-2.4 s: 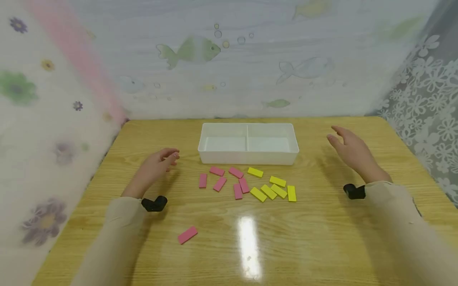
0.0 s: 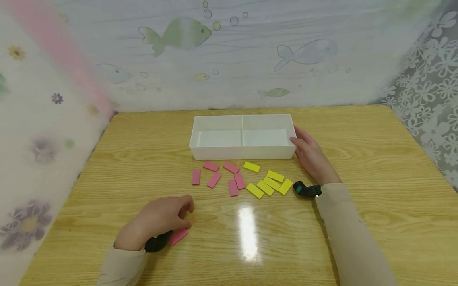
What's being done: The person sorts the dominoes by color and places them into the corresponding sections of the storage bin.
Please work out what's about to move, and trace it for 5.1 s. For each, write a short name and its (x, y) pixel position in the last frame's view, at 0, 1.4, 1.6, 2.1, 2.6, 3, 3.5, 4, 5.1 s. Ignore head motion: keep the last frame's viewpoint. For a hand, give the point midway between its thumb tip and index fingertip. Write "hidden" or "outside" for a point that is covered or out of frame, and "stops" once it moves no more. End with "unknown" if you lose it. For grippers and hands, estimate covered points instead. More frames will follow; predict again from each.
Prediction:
pink domino: (179, 236) (195, 211) (193, 197) (186, 159) (180, 140) (186, 141) (194, 143) (194, 137) (206, 141)
left hand: (189, 219) (193, 200) (187, 188) (179, 158) (171, 142) (177, 141) (185, 141) (182, 138) (184, 145)

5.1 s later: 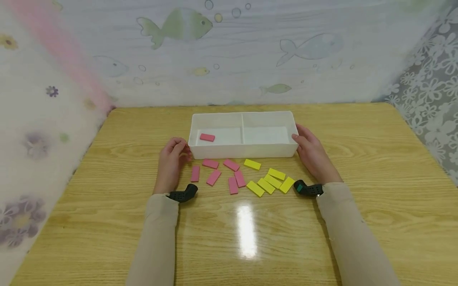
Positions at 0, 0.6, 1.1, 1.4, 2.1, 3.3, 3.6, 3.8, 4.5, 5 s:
pink domino: (195, 173) (195, 173) (195, 173) (195, 173) (194, 176) (202, 175) (203, 175) (204, 173) (207, 162) (205, 155)
left hand: (184, 142) (190, 154) (193, 162) (195, 167) (194, 170) (200, 169) (200, 168) (200, 167) (202, 159) (201, 153)

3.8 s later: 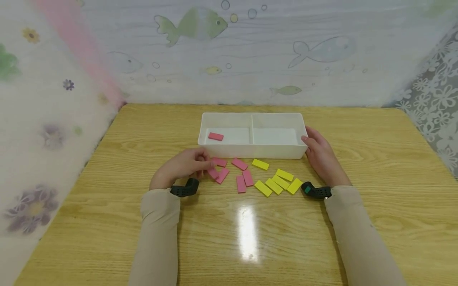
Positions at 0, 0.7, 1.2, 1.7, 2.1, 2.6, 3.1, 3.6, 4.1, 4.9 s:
pink domino: (213, 172) (217, 160) (215, 154) (215, 146) (213, 141) (214, 143) (216, 143) (217, 136) (217, 136) (212, 133)
left hand: (209, 165) (212, 157) (211, 151) (208, 144) (204, 141) (206, 141) (208, 139) (209, 136) stops

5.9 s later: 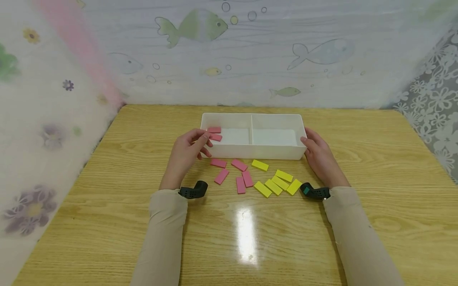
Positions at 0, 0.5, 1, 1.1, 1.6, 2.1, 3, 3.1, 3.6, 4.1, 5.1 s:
pink domino: (218, 163) (218, 163) (218, 163) (218, 163) (219, 164) (217, 168) (222, 167) (222, 167) (223, 162) (226, 159) (223, 142)
left hand: (208, 136) (215, 144) (221, 155) (221, 157) (218, 165) (214, 169) (217, 167) (217, 165) (220, 158) (221, 154) (216, 141)

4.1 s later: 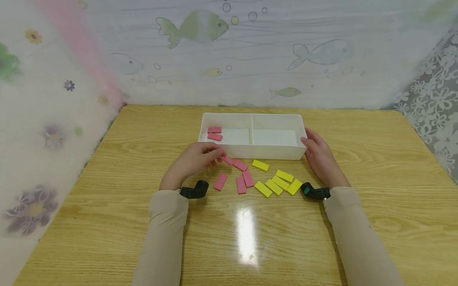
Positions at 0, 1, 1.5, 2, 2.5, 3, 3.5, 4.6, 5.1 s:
pink domino: (226, 159) (223, 142) (221, 134) (221, 134) (222, 137) (214, 141) stops
left hand: (221, 154) (216, 141) (215, 135) (216, 137) (217, 139) (216, 138) (212, 135) (220, 150) (223, 162)

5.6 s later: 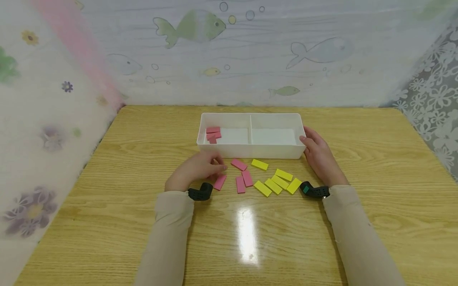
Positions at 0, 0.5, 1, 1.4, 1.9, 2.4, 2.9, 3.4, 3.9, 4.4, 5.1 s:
pink domino: (220, 182) (220, 182) (223, 186) (224, 186) (225, 184) (224, 183) (226, 181) (227, 177) (229, 170) (233, 163) (234, 159)
left hand: (222, 168) (222, 172) (230, 175) (228, 175) (226, 174) (226, 174) (229, 176) (228, 169) (229, 162) (230, 158) (231, 153)

